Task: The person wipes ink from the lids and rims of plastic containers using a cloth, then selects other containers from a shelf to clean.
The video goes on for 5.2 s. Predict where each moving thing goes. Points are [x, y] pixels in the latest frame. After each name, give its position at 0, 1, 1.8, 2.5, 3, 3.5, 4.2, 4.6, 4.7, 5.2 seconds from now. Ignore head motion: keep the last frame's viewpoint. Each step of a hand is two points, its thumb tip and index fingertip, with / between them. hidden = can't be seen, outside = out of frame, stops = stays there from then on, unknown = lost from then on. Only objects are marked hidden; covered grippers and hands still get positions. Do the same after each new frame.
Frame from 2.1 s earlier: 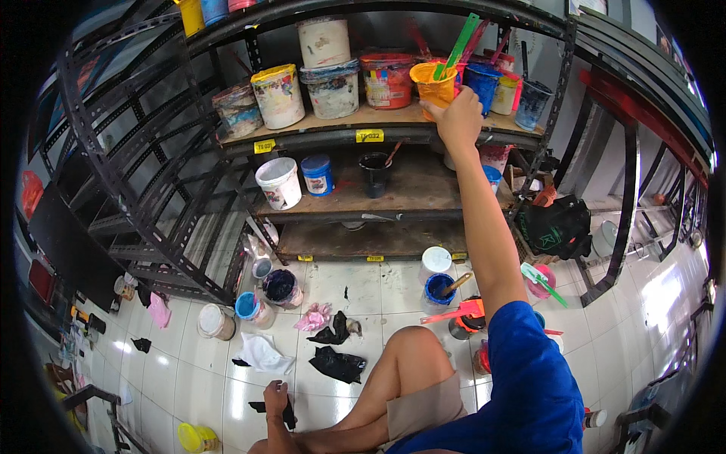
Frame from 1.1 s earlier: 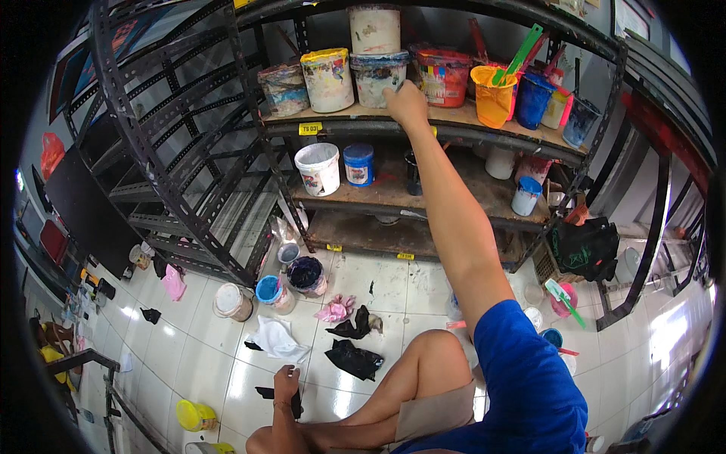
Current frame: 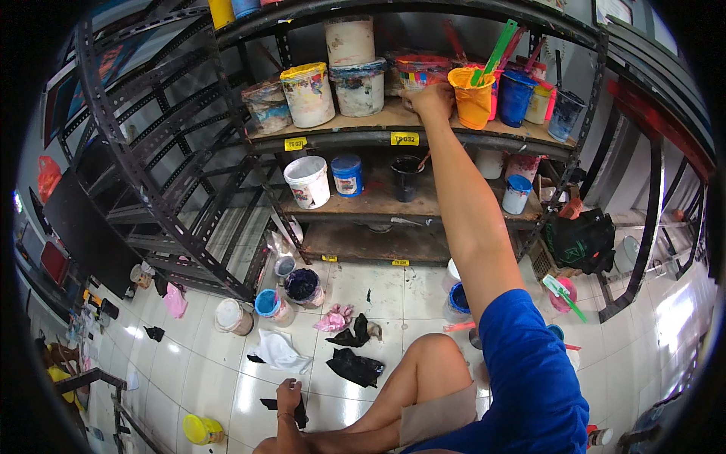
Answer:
red-orange ink bucket with colorful label: [422, 77] [412, 81] [371, 240] [322, 310] [287, 362] [319, 310] [413, 112] [403, 106] stops
left hand: [299, 383]/[294, 381] [301, 381]/[296, 379] [301, 378]/[297, 375] [299, 372]/[294, 365] [310, 407]/[278, 363] [322, 395]/[293, 367] [325, 387]/[313, 375] [324, 385]/[313, 374] [325, 384]/[315, 373] [322, 394]/[314, 386]
right hand: [398, 94]/[449, 88] [393, 94]/[439, 86] [364, 291]/[378, 234] [352, 332]/[337, 294] [309, 396]/[300, 342] [321, 335]/[332, 293] [395, 101]/[438, 85] [371, 185]/[395, 154] [352, 270]/[359, 248] [343, 362]/[340, 353]

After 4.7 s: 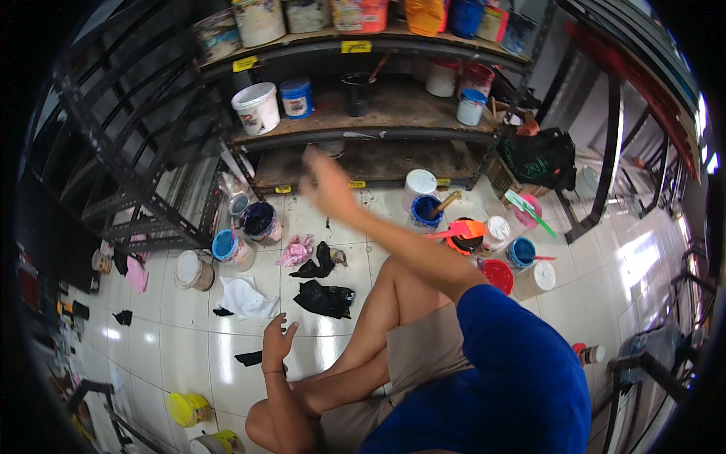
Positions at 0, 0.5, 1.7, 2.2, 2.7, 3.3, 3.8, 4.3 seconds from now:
green spatula with white-stained blade: [529, 211] [529, 211] [529, 211] [529, 211] [522, 210] [510, 195] [485, 193] [453, 168]
large stained black rag: [324, 300] [313, 306] [308, 314] [321, 304] stops
left hand: [296, 325]/[284, 315] [295, 338]/[285, 331] [288, 344]/[283, 339] [286, 340]/[281, 336] [284, 344]/[279, 341] stops
right hand: [307, 183]/[312, 159] [310, 299]/[306, 291] [304, 295]/[303, 288] [449, 237]/[438, 225] [543, 234]/[545, 229] [533, 227]/[536, 220] [506, 218]/[513, 218] [470, 192]/[474, 196]

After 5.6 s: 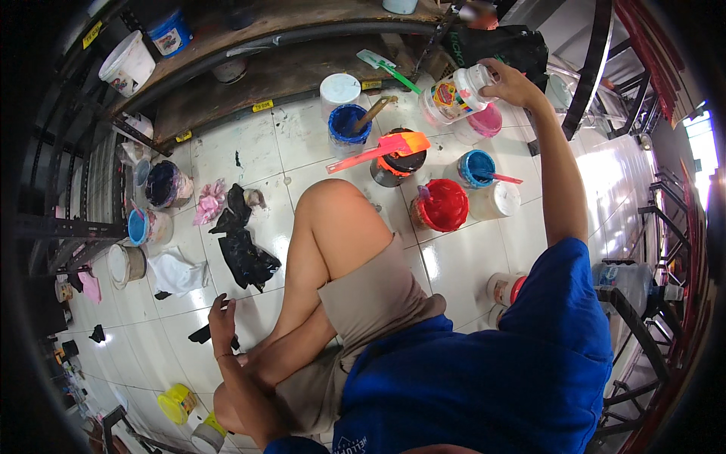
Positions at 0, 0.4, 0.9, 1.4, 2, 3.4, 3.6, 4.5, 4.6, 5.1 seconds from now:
white ink jar: [457, 95] [414, 100] [407, 98] stops
clear pink-stained lid: [485, 119] [485, 119] [485, 119] [478, 109] [497, 104] [482, 109] [483, 110] [484, 112] [479, 108] [479, 105]
left hand: [231, 304]/[224, 298] [231, 306]/[224, 301] [228, 315]/[224, 311] [226, 320]/[222, 317] [227, 317]/[223, 313] [228, 318]/[224, 316] [227, 320]/[223, 318] [233, 310]/[224, 308] [233, 312]/[224, 310] [226, 315]/[221, 311]
right hand: [479, 88]/[476, 60] [416, 108]/[425, 77] [490, 98]/[497, 101] [492, 112]/[499, 111] [506, 118]/[512, 120] [488, 119]/[502, 119] [490, 119]/[499, 128] [501, 124]/[505, 124] [498, 118]/[501, 115] [494, 105]/[496, 106]

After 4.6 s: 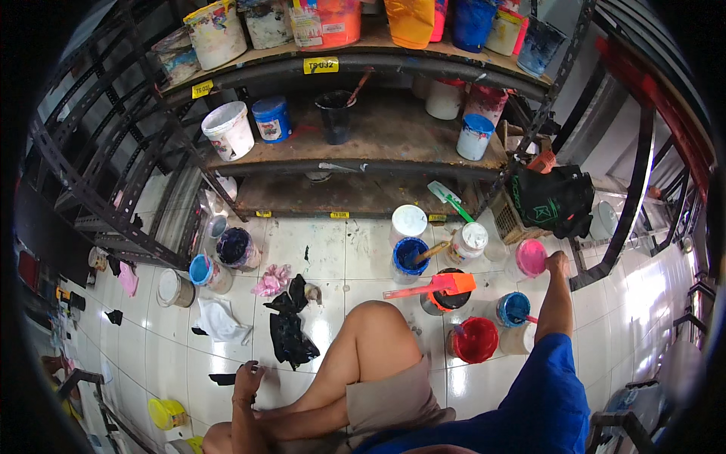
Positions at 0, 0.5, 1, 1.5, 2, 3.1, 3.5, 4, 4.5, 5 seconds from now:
red-orange ink bucket with colorful label: [326, 22] [326, 22] [326, 22] [326, 22] [326, 22] [305, 11] [224, 197] [185, 311] [168, 329] [159, 351]
clear pink-stained lid: [532, 257] [529, 254] [533, 258] [556, 231] [494, 249] [468, 297] [306, 242] [131, 393] [147, 344] [304, 279]
left hand: [263, 369]/[255, 363] [256, 368]/[251, 363] [255, 365]/[251, 360] [257, 362]/[252, 356] [242, 300]/[236, 284] [341, 31]/[282, 20] [275, 217]/[196, 183] [224, 312]/[154, 314] [207, 339]/[158, 338] [185, 355]/[155, 361]
right hand: [549, 262]/[553, 259] [548, 250]/[550, 250] [551, 256]/[553, 254] [556, 245]/[549, 241] [461, 225]/[451, 237] [437, 292]/[426, 292] [366, 162]/[375, 154] [172, 276]/[182, 256] [198, 290]/[201, 282] [324, 274]/[325, 280]

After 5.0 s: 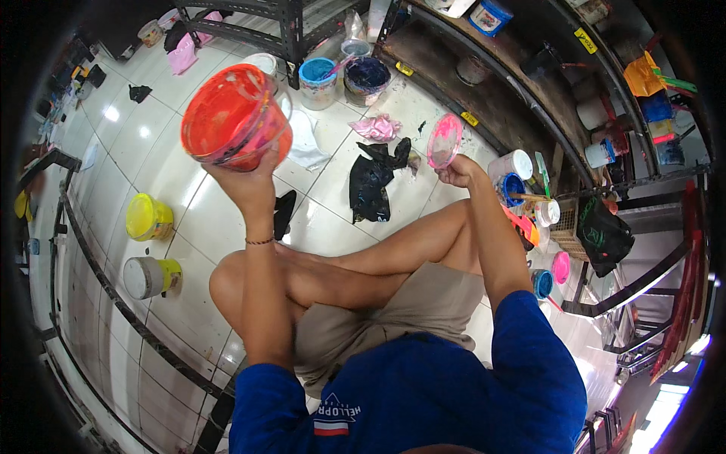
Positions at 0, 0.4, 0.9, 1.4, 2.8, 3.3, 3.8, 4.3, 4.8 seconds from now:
red-orange ink bucket with colorful label: [236, 120] [235, 123] [233, 124] [233, 124] [288, 121] [294, 108] [328, 121] [328, 117] [326, 123]
clear pink-stained lid: [445, 141] [452, 144] [455, 157] [444, 165] stops
small black rag: [389, 153] [389, 153] [389, 153] [389, 153] [338, 98] [362, 88] [411, 56] [391, 125] [386, 107]
left hand: [270, 142]/[207, 136] [264, 140]/[209, 136] [264, 140]/[205, 138] [264, 139]/[205, 138] [289, 135]/[270, 121] [286, 143]/[286, 104] [295, 166]/[305, 108] [341, 154]/[313, 104] [316, 152]/[311, 109]
right hand: [431, 150]/[429, 156] [431, 146]/[424, 148] [441, 150]/[432, 147] [412, 144]/[408, 149] [342, 126]/[344, 111] [357, 85]/[345, 79] [378, 100]/[373, 87] [378, 139]/[386, 108] [377, 103]/[374, 88]

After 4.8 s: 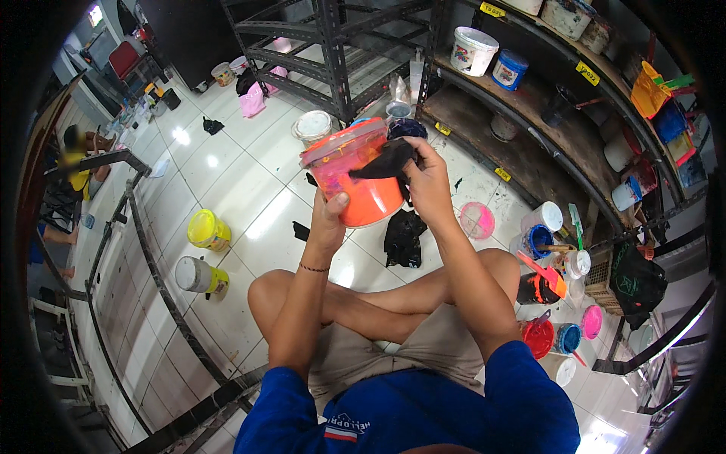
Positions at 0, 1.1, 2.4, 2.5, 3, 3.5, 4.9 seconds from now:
red-orange ink bucket with colorful label: [354, 173] [343, 133] [340, 118] [323, 118] [332, 106] [319, 106] [338, 128]
small black rag: [388, 160] [384, 160] [419, 165] [399, 174] [382, 125] [400, 118] [370, 156]
left hand: [341, 193]/[346, 161] [351, 152]/[351, 134] [389, 155]/[333, 130] [358, 141]/[322, 125] [296, 122]/[340, 99] [273, 133]/[326, 95] [320, 164]/[347, 134]
right hand: [394, 158]/[391, 146] [406, 145]/[397, 130] [406, 168]/[410, 145] [388, 172]/[394, 155] [380, 158]/[381, 138] [407, 145]/[408, 130] [375, 175]/[374, 150]

